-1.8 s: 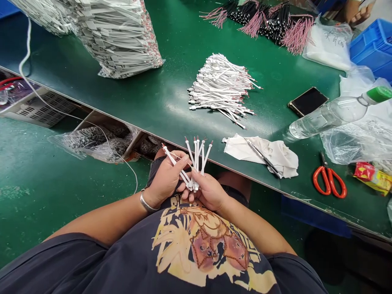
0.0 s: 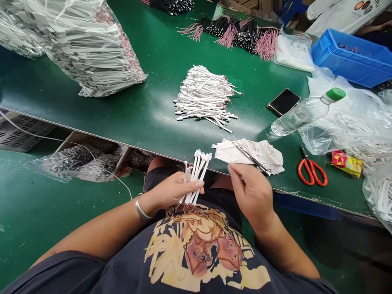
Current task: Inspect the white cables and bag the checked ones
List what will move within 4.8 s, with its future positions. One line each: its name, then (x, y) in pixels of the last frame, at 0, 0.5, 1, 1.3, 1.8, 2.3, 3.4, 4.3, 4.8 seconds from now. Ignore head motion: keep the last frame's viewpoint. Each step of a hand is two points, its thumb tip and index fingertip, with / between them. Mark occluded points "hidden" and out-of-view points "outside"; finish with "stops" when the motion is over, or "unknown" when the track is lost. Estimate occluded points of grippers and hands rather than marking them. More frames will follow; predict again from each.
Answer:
larger bunch of white cables: (197, 176) (201, 176) (204, 182) (204, 182) (206, 182) (206, 182) (200, 192) (197, 137) (203, 140)
small bunch of white cables: (186, 178) (187, 180) (186, 167) (185, 166) (188, 165) (185, 166) (165, 160) (162, 169) (182, 174)
left hand: (204, 184)/(202, 194) (200, 186)/(195, 197) (204, 174)/(202, 181) (203, 174)/(199, 181) (206, 174)/(200, 179) (203, 172)/(196, 178) (182, 157)/(188, 165) (175, 161)/(183, 178) (197, 179)/(198, 194)
right hand: (225, 174)/(220, 162) (197, 174)/(188, 176) (198, 180)/(191, 182) (199, 181)/(191, 184) (199, 184)/(191, 186) (201, 182)/(190, 186) (210, 182)/(196, 172) (212, 139)/(202, 128) (184, 174)/(185, 178)

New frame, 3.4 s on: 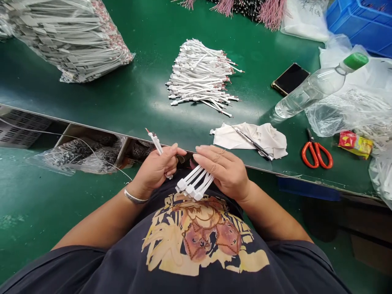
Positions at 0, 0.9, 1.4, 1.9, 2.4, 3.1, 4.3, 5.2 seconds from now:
larger bunch of white cables: (197, 180) (193, 123) (199, 125) stops
small bunch of white cables: (159, 149) (157, 158) (178, 162) (178, 164) (180, 168) (184, 169) (177, 166) (178, 167)
left hand: (177, 145)/(184, 154) (169, 150)/(179, 167) (194, 167)/(196, 182) (189, 162)/(187, 182) (194, 166)/(197, 172) (199, 170)/(199, 178) (195, 166)/(200, 172) (194, 166)/(196, 176)
right hand: (208, 170)/(192, 160) (209, 125)/(199, 114) (180, 163)/(182, 167) (193, 155)/(189, 154) (191, 151)/(191, 157) (195, 157)/(190, 156) (203, 161)/(195, 164) (204, 165)/(193, 159)

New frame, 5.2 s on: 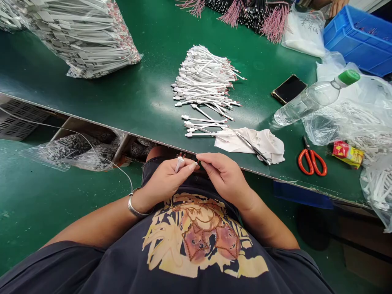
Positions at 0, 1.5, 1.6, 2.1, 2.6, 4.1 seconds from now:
small bunch of white cables: (179, 166) (178, 165) (178, 165) (178, 165) (177, 163) (187, 157)
left hand: (196, 166)/(197, 175) (195, 164)/(198, 170) (195, 165)/(198, 170) (195, 164)/(198, 169) (195, 162)/(196, 172) (206, 160)/(210, 164)
right hand: (206, 165)/(195, 158) (205, 172)/(198, 162) (205, 172)/(198, 161) (205, 173)/(198, 164) (206, 175)/(196, 165) (310, 168)/(314, 165)

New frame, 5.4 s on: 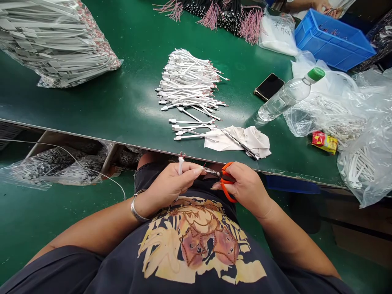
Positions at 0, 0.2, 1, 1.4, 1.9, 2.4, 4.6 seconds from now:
small bunch of white cables: (181, 167) (180, 167) (180, 168) (183, 168) (182, 168) (188, 170) (216, 180)
red-handled scissors: (224, 178) (224, 179) (290, 154) stops
left hand: (200, 170)/(204, 175) (200, 170)/(205, 175) (199, 167)/(204, 174) (202, 170)/(202, 181) (201, 169)/(196, 180) (188, 161)/(197, 169) unknown
right hand: (215, 182)/(226, 181) (215, 182)/(228, 182) (287, 152)/(292, 155) (204, 173)/(201, 166) (190, 159)/(189, 162) (201, 160)/(199, 163) (220, 167)/(218, 170)

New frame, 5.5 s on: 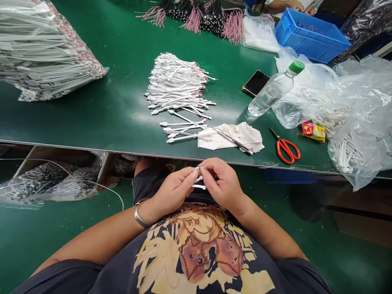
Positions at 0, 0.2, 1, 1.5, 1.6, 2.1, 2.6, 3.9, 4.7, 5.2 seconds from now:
small bunch of white cables: (198, 181) (195, 182) (186, 198) (184, 203) (186, 199) (172, 194) (169, 183) (182, 182) (185, 184) (185, 183)
red-handled scissors: (285, 148) (285, 148) (285, 148) (285, 148) (285, 148) (285, 148) (285, 148) (223, 188) (211, 183) (212, 184)
left hand: (198, 173)/(200, 183) (196, 173)/(197, 184) (187, 183)/(195, 194) (185, 191)/(192, 198) (187, 190)/(190, 195) (175, 185)/(181, 195) (172, 175)/(179, 179) (185, 172)/(193, 172) (189, 175)/(197, 174) (189, 176)/(198, 175)
right hand: (205, 171)/(201, 173) (202, 174)/(197, 175) (187, 176)/(186, 179) (192, 181)/(192, 190) (195, 183)/(193, 191) (183, 178)/(179, 186) (197, 166)/(195, 170) (213, 200)/(221, 188) (201, 205)/(210, 182) (201, 198)/(212, 183)

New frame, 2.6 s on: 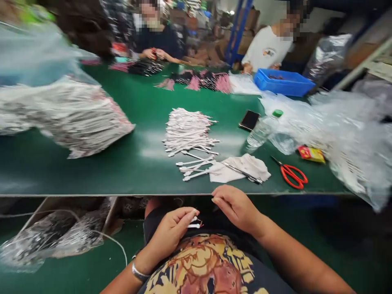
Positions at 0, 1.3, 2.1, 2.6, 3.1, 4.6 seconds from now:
small bunch of white cables: (194, 222) (206, 220) (209, 222) (210, 222) (210, 221) (205, 203)
red-handled scissors: (290, 173) (246, 225) (233, 220) (234, 221) (233, 222) (298, 180)
left hand: (196, 213)/(201, 217) (209, 209)/(215, 209) (213, 212)/(219, 211) (213, 213)/(220, 211) (214, 213)/(220, 211) (205, 194)/(208, 199)
right hand: (219, 203)/(218, 206) (239, 240)/(244, 225) (227, 246)/(232, 219) (226, 239)/(234, 220) (223, 229)/(237, 223) (311, 186)/(321, 172)

